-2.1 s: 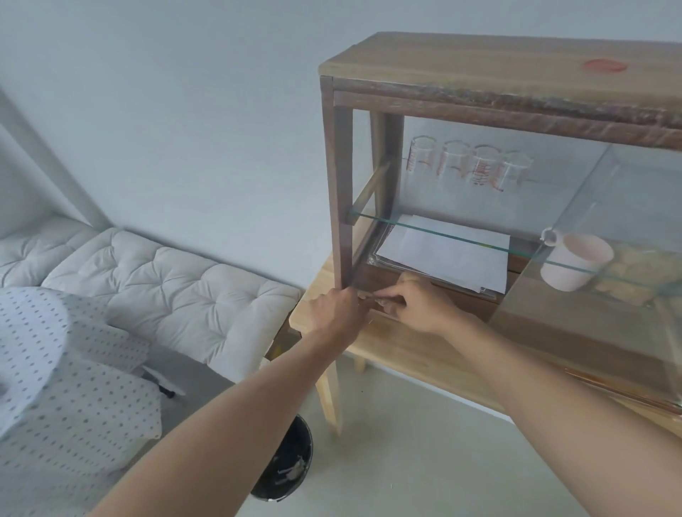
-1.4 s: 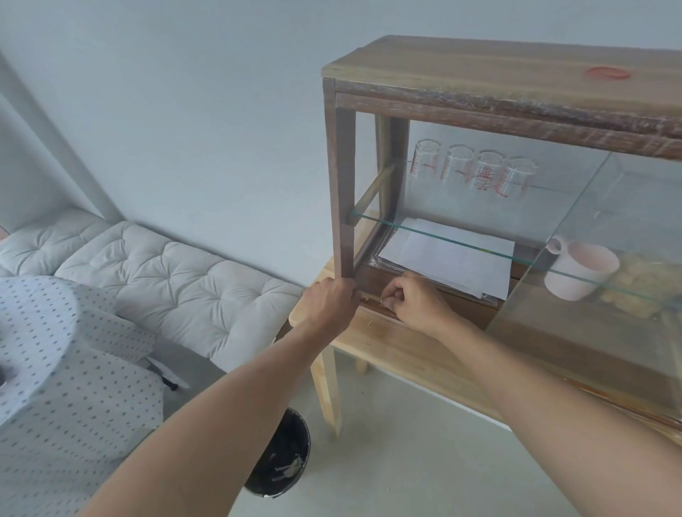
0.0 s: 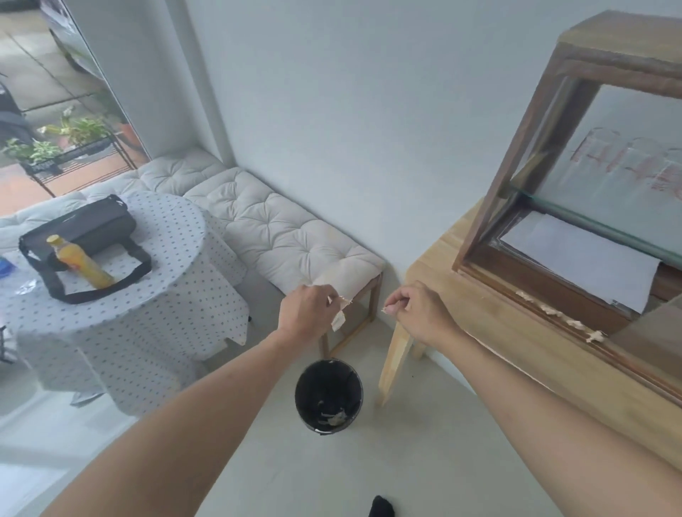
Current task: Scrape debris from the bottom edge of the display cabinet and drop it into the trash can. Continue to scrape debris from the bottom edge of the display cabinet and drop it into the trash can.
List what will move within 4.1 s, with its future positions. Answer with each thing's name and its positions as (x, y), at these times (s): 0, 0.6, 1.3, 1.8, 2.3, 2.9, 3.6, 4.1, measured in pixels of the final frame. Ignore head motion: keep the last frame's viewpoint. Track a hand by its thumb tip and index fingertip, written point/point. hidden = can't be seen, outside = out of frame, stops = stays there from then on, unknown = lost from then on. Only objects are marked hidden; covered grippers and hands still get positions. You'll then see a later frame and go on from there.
small pale debris scrap: (338, 300) (309, 342) (311, 348) hidden hidden hidden hidden hidden
small pale debris scrap: (386, 309) (339, 347) (328, 350) hidden hidden hidden hidden hidden
left hand: (340, 295)/(336, 298) (300, 338)/(301, 345) (304, 337)/(306, 342) (306, 335)/(302, 333) (333, 288)/(324, 270) (443, 254)/(433, 230) (528, 293)/(523, 275) (531, 297)/(517, 290)
right hand: (388, 309)/(388, 311) (341, 347)/(340, 350) (337, 343)/(334, 343) (347, 340)/(345, 338) (373, 302)/(372, 293) (492, 284)/(493, 271) (554, 309)/(556, 299) (553, 311)/(551, 312)

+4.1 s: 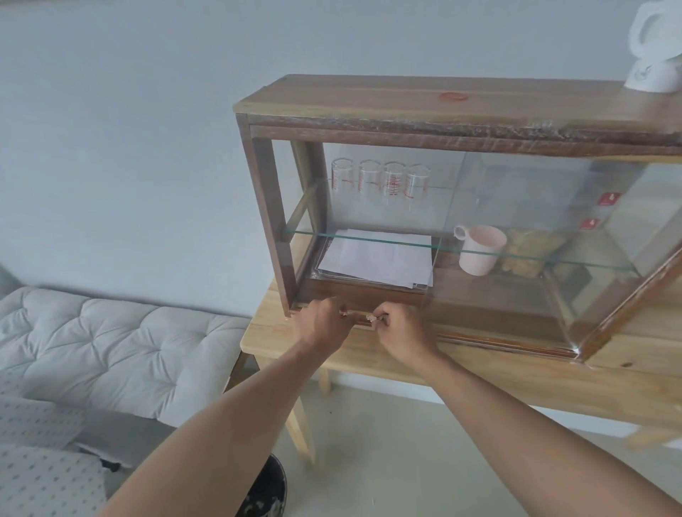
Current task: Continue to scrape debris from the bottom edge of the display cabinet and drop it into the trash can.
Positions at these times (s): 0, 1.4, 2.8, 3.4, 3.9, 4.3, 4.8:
small pale debris scrap: (374, 318) (372, 316) (372, 314) (378, 315) (362, 321) (286, 347) (212, 440)
left hand: (357, 312)/(346, 310) (347, 308)/(343, 315) (347, 313)/(345, 328) (354, 316)/(349, 311) (324, 319)/(321, 331) (243, 365)/(242, 377) (165, 466)/(164, 482)
right hand: (375, 317)/(375, 317) (374, 315)/(371, 316) (375, 311)/(373, 313) (383, 317)/(381, 315) (364, 322)/(363, 322) (285, 348)/(288, 348) (213, 438)/(220, 441)

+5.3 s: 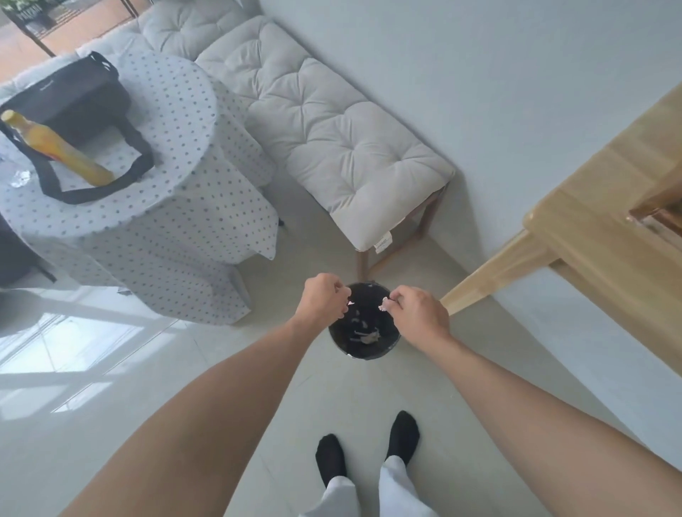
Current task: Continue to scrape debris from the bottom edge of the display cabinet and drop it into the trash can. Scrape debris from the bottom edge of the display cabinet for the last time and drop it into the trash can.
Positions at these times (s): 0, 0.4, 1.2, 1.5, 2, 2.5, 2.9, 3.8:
small pale debris scrap: outside outside outside outside outside outside outside (487, 251)
small pale debris scrap: outside outside outside outside outside outside outside (553, 280)
left hand: (337, 292)/(339, 302) (344, 292)/(341, 286) (479, 264)/(455, 205) (669, 269)/(637, 189) outside outside outside (483, 248)/(481, 256)
right hand: (388, 297)/(393, 300) (395, 296)/(400, 292) (556, 268)/(561, 254) outside outside outside outside (573, 284)/(570, 285)

